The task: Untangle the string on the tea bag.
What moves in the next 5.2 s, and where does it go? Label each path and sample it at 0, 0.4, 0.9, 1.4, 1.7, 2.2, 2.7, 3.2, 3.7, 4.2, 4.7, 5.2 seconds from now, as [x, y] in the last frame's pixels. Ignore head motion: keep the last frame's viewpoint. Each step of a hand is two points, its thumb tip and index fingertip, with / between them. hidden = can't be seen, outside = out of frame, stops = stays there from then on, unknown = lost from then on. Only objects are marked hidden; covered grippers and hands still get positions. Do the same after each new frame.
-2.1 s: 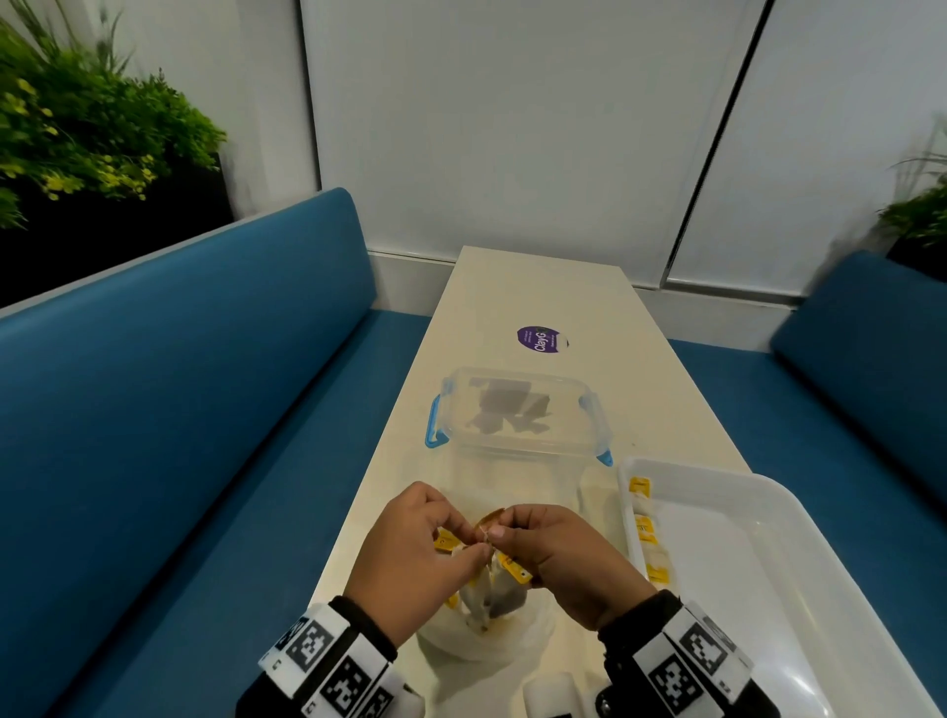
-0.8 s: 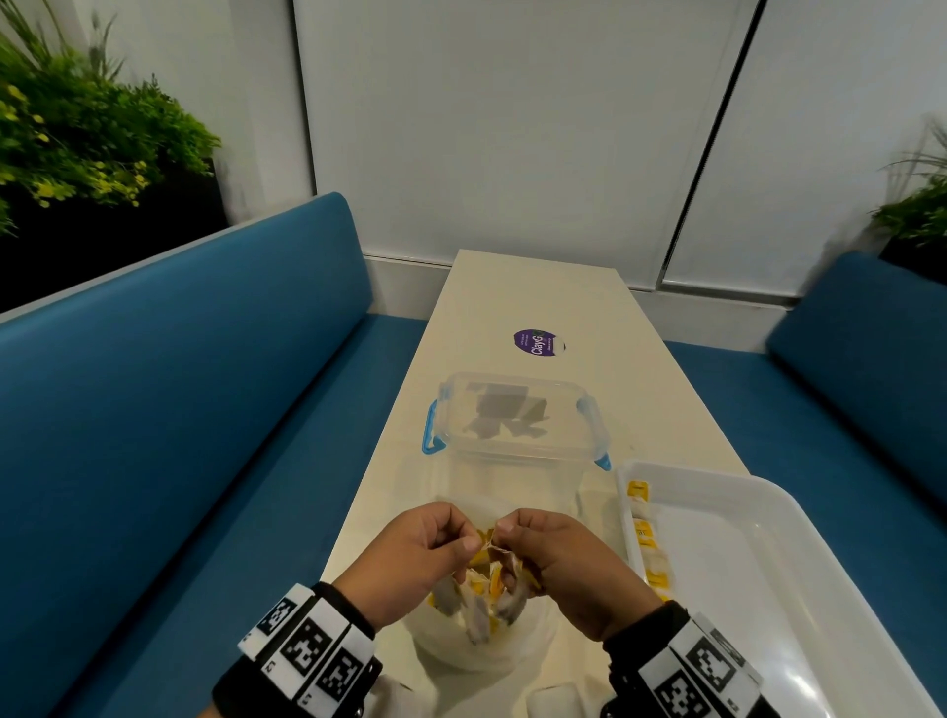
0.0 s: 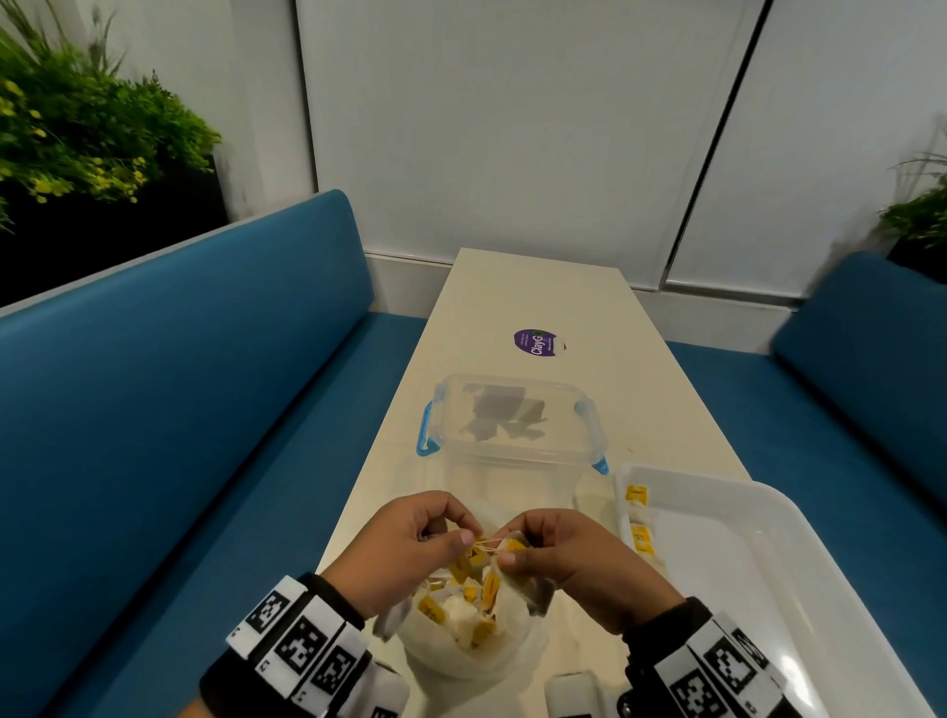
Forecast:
tangled tea bags with yellow tags: [493, 565] [499, 563] [502, 554] [497, 554] [487, 563] [478, 561] [478, 569] [481, 577] [484, 598] [484, 585] stops
left hand: [473, 535]/[480, 536] [476, 526]/[477, 534] [486, 530]/[492, 528] [495, 538]/[482, 540] [483, 521]/[478, 528] [460, 508]/[464, 520] [453, 518]/[463, 509] [458, 533]/[472, 528] [487, 572]/[482, 521] [470, 561]/[469, 524] [462, 580]/[468, 558] [466, 572]/[461, 568]
right hand: [492, 558]/[487, 556] [491, 572]/[488, 543] [496, 565]/[509, 522] [480, 562]/[508, 523] [472, 576]/[489, 535] [481, 558]/[491, 536] [473, 570]/[496, 530] [475, 580]/[485, 535] [465, 572]/[481, 526] [470, 552]/[471, 523] [470, 547]/[478, 553] [480, 538]/[479, 551]

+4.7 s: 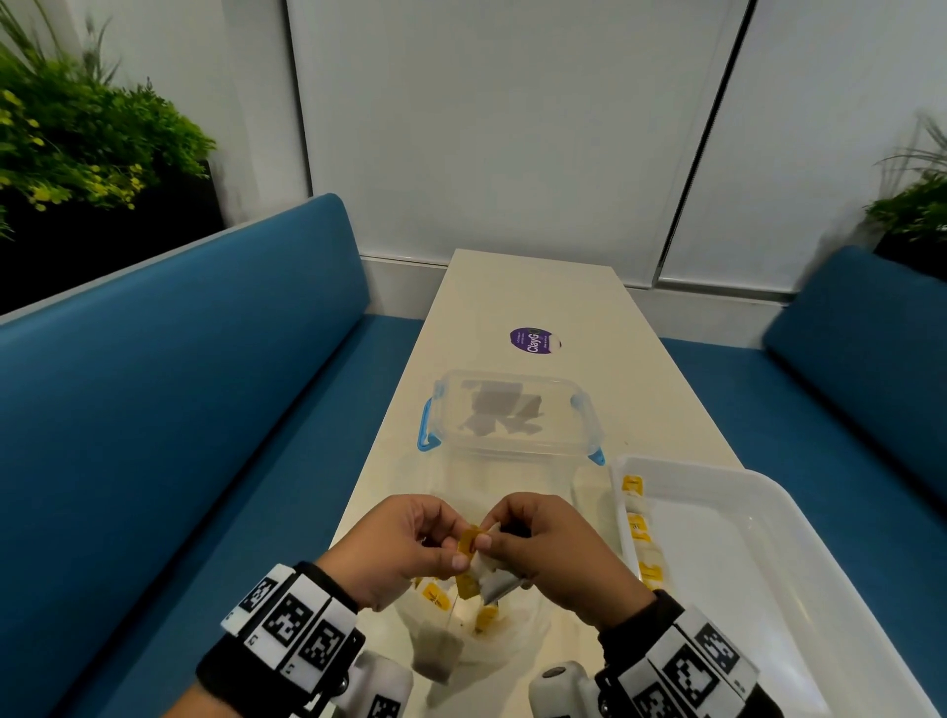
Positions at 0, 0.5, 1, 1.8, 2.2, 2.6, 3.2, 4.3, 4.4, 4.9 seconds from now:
tangled tea bags with yellow tags: [485, 573] [488, 569] [488, 551] [481, 547] [480, 544] [481, 544] [481, 550] [477, 545] [475, 540] [463, 553]
left hand: [466, 566]/[471, 545] [470, 558]/[465, 554] [472, 538]/[478, 527] [455, 527]/[468, 536] [470, 502]/[467, 525] [470, 511]/[459, 517] [473, 510]/[474, 509] [479, 515]/[480, 509] [472, 504]/[473, 515] [460, 495]/[466, 503]
right hand: [472, 534]/[481, 539] [482, 525]/[481, 537] [489, 509]/[486, 522] [485, 515]/[478, 524] [488, 511]/[490, 521] [484, 505]/[499, 518] [484, 515]/[489, 530] [478, 508]/[478, 511] [482, 505]/[485, 508] [473, 546]/[477, 540]

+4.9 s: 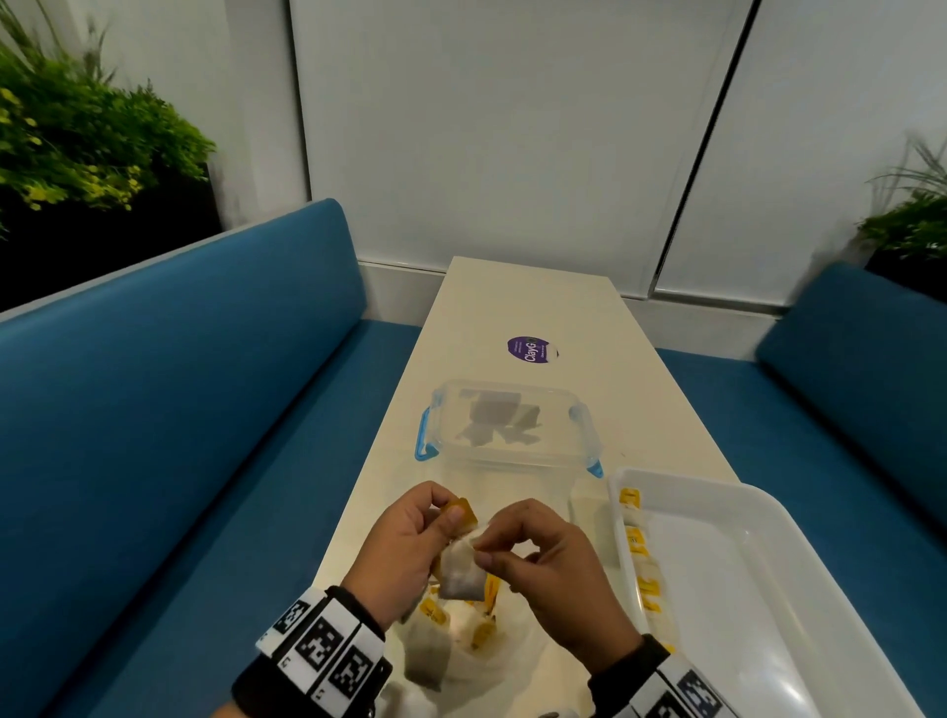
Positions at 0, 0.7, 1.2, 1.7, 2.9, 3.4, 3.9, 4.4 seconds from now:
tangled tea bags with yellow tags: [462, 569] [480, 557] [535, 581] [598, 565] [574, 571] [560, 557] [554, 552] [558, 535]
left hand: [459, 508]/[465, 517] [474, 541]/[484, 531] [533, 556]/[537, 527] [564, 534]/[568, 529] [540, 536]/[533, 547] [529, 527]/[507, 534] [509, 494]/[505, 532] [536, 536]/[541, 528]
right hand: [473, 560]/[477, 555] [485, 515]/[485, 540] [534, 552]/[538, 557] [597, 540]/[587, 520] [576, 527]/[586, 544] [561, 516]/[567, 527] [559, 514]/[562, 523] [568, 509]/[567, 514]

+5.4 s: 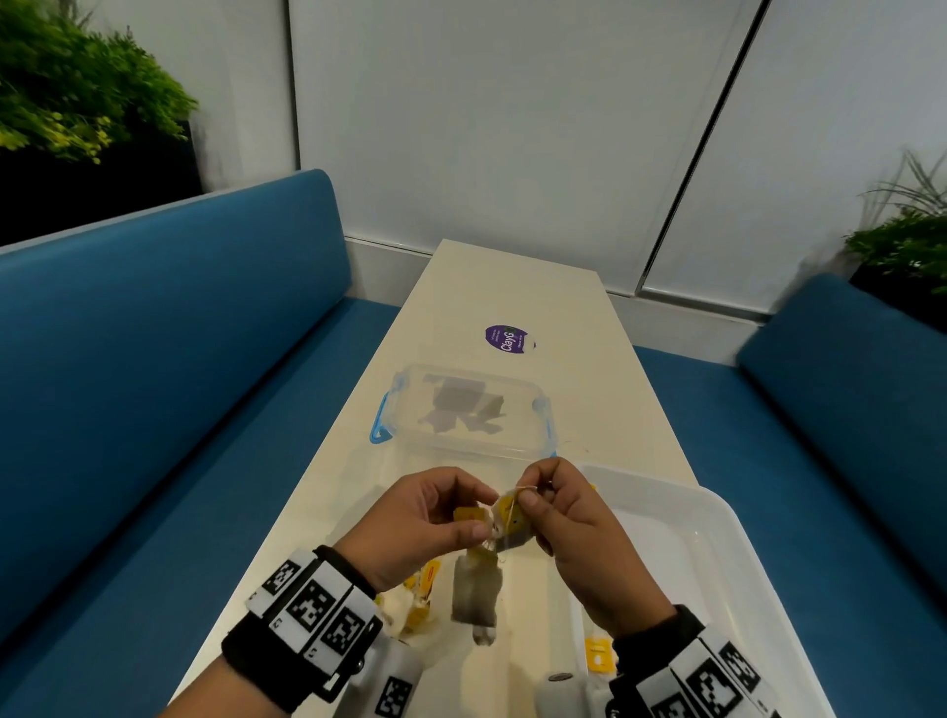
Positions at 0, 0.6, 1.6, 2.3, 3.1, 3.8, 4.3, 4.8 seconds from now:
tangled tea bags with yellow tags: [502, 529] [492, 535] [450, 560] [463, 547] [451, 542] [422, 548] [433, 531] [414, 534]
left hand: [486, 532]/[494, 504] [452, 488]/[447, 490] [441, 540]/[443, 537] [445, 524]/[435, 534] [433, 513]/[429, 527] [422, 505]/[421, 523] [413, 499]/[414, 517] [412, 492]/[409, 512]
right hand: [521, 494]/[512, 499] [509, 510]/[497, 503] [454, 529]/[448, 516] [469, 515]/[458, 508] [461, 528]/[456, 502] [417, 547]/[435, 556] [456, 507]/[453, 520] [439, 524]/[448, 519]

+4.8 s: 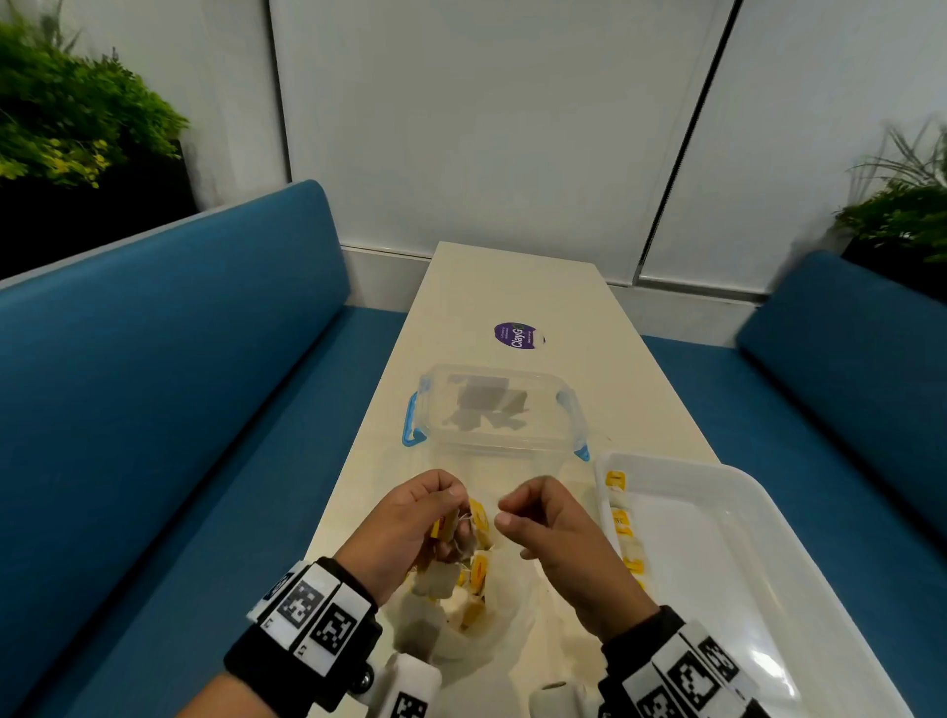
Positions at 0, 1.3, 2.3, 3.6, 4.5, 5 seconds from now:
tangled tea bags with yellow tags: [469, 530] [505, 507] [513, 510] [525, 522] [534, 556] [534, 552]
left hand: [462, 489]/[463, 508] [460, 503]/[461, 488] [485, 531]/[477, 494] [498, 512]/[499, 518] [508, 529]/[512, 517] [536, 517]/[525, 516]
right hand: [492, 519]/[500, 513] [515, 491]/[516, 496] [527, 494]/[507, 478] [551, 502]/[530, 492] [538, 521]/[530, 533] [532, 513]/[534, 527]

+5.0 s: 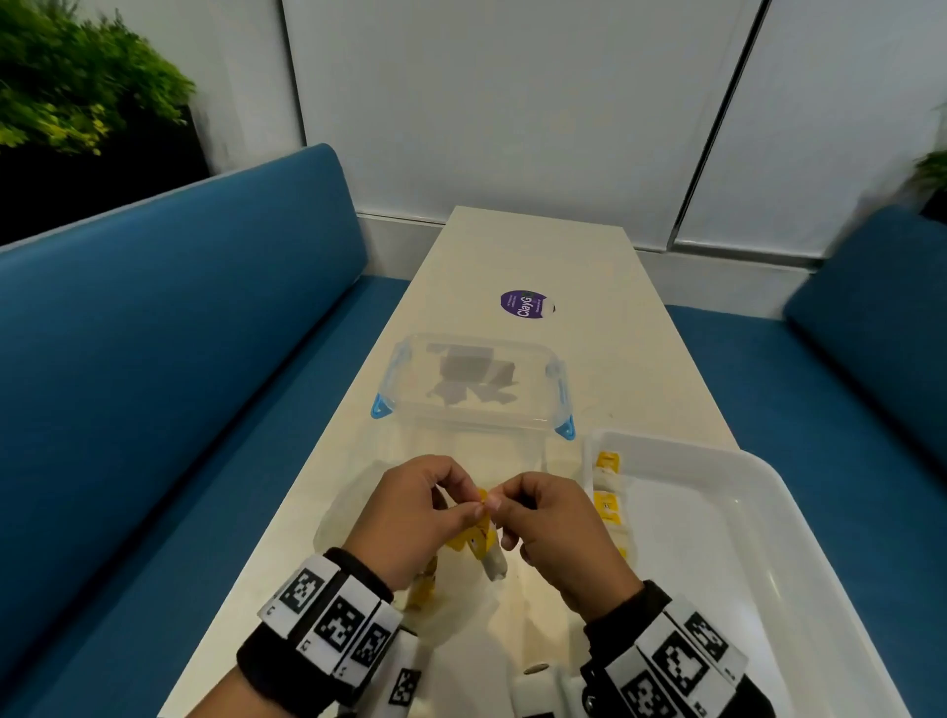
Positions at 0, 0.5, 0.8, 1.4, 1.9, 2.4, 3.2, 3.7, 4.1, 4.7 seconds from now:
tangled tea bags with yellow tags: [484, 539] [486, 536] [484, 533] [485, 532] [456, 531] [478, 521] stops
left hand: [491, 501]/[477, 500] [467, 507]/[470, 501] [462, 500]/[467, 505] [472, 484]/[471, 497] [456, 475]/[459, 490] [452, 485]/[456, 487] [437, 494]/[421, 486] [457, 516]/[461, 505] [441, 511]/[454, 492] [446, 511]/[450, 509]
right hand: [487, 496]/[485, 512] [486, 485]/[489, 510] [489, 477]/[492, 509] [479, 476]/[478, 502] [453, 512]/[466, 501] [482, 490]/[481, 502] [464, 496]/[474, 512] [469, 496]/[468, 510] [475, 493]/[469, 501] [476, 492]/[471, 491]

